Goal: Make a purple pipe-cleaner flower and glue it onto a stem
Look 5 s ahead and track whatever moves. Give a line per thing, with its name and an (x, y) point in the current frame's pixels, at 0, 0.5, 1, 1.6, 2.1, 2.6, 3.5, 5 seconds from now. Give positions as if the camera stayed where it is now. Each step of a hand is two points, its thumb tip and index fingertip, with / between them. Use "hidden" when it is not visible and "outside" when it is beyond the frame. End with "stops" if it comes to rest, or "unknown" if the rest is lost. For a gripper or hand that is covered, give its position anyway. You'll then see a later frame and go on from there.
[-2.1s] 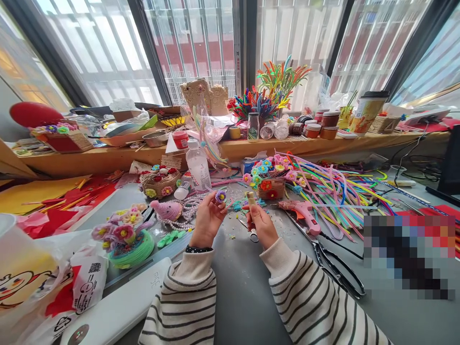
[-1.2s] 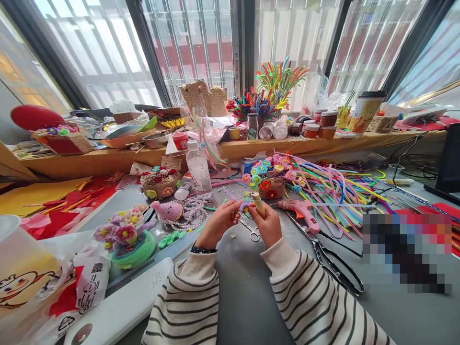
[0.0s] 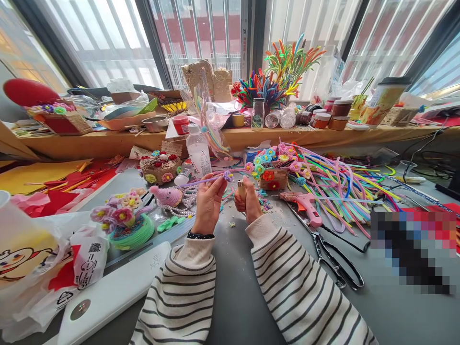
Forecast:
right hand: (245, 177)/(241, 199) (247, 176)/(245, 199) (246, 175)/(245, 199) (246, 176)/(245, 199) (246, 177)/(245, 200) (245, 178)/(244, 199) (244, 178)/(245, 199) (260, 178)/(245, 191)

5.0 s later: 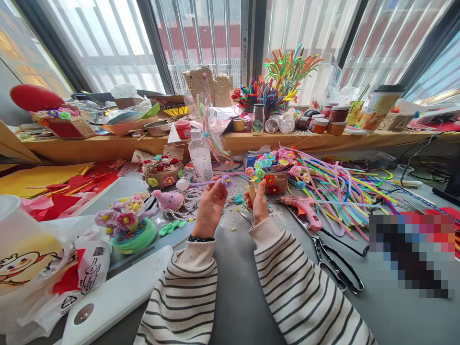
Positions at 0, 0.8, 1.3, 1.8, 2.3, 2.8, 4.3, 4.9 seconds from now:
purple pipe-cleaner flower: (224, 179) (222, 183) (232, 187) (232, 189) (239, 194) (232, 195) (249, 201) (236, 178)
cream-colored lighter: (252, 192) (238, 212) (229, 225) stops
small silver scissors: (246, 218) (250, 223) (252, 226) (257, 223) (258, 221) (263, 226) (254, 204) (246, 218)
left hand: (220, 182)/(217, 180) (218, 182)/(217, 180) (235, 187)/(236, 184) (238, 190)/(233, 188) (242, 203)/(242, 204) (235, 196)/(234, 201) (251, 196)/(251, 197) (239, 189)/(239, 192)
right hand: (261, 182)/(246, 195) (219, 219)/(220, 211) (256, 221)/(261, 222) (262, 229)/(264, 226) (261, 225)/(265, 222) (271, 234)/(273, 232) (247, 215)/(252, 223) (246, 227)/(244, 237)

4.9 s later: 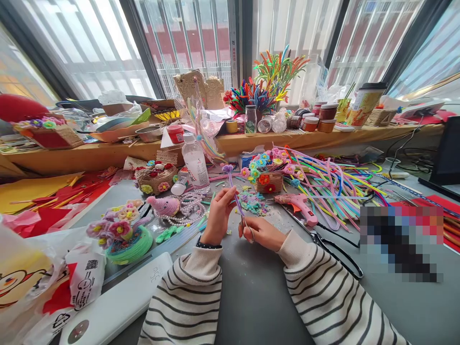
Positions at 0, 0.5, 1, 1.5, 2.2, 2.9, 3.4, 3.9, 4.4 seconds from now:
purple pipe-cleaner flower: (231, 180) (226, 179) (227, 180) (224, 180) (230, 181) (225, 179) (215, 179) (243, 214) (240, 214)
small silver scissors: (243, 219) (245, 221) (245, 220) (246, 219) (247, 220) (247, 218) (251, 206) (257, 203) (255, 204)
left hand: (235, 191)/(235, 194) (232, 189)/(232, 194) (232, 189)/(232, 194) (230, 189)/(230, 194) (236, 191)/(235, 197) (232, 189)/(231, 195) (235, 189)/(234, 188) (244, 194)/(246, 189) (247, 196)/(246, 197)
right hand: (243, 229)/(243, 239) (237, 229)/(253, 235) (240, 229)/(250, 238) (238, 228)/(253, 235) (239, 227)/(256, 235) (240, 223)/(255, 233) (249, 209)/(256, 225) (250, 207)/(255, 224) (250, 213)/(253, 227)

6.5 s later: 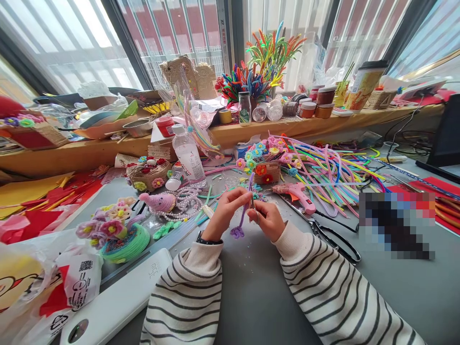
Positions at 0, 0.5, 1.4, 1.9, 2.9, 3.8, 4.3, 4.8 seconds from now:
purple pipe-cleaner flower: (240, 223) (241, 221) (241, 229) (243, 229) (246, 226) (247, 235) (247, 233) (241, 231)

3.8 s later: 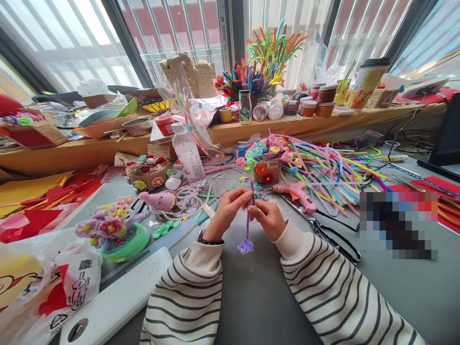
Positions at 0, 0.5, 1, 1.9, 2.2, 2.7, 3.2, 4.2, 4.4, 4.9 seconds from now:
purple pipe-cleaner flower: (247, 234) (247, 232) (241, 231) (250, 232) (243, 226) stops

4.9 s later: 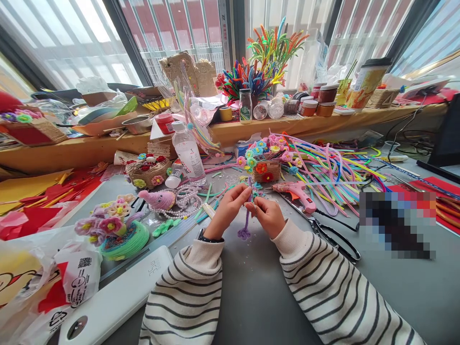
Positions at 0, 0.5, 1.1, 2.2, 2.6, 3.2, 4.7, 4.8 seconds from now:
purple pipe-cleaner flower: (246, 225) (248, 230) (247, 230) (233, 211) (236, 210) (233, 208) (239, 178) (236, 172)
small silver scissors: (252, 197) (254, 195) (254, 195) (245, 192) (246, 191) (249, 191) (259, 180) (261, 180)
left hand: (252, 189)/(246, 200) (254, 190)/(249, 201) (253, 191)/(248, 201) (223, 180)/(225, 187) (226, 180)/(230, 187) (224, 180)/(229, 184) (242, 187)/(238, 185) (241, 186)/(234, 182)
right hand: (246, 203)/(256, 216) (248, 202)/(256, 217) (249, 202)/(255, 218) (240, 200)/(246, 216) (239, 200)/(244, 216) (245, 195)/(246, 213) (255, 187)/(253, 202) (255, 187)/(253, 204)

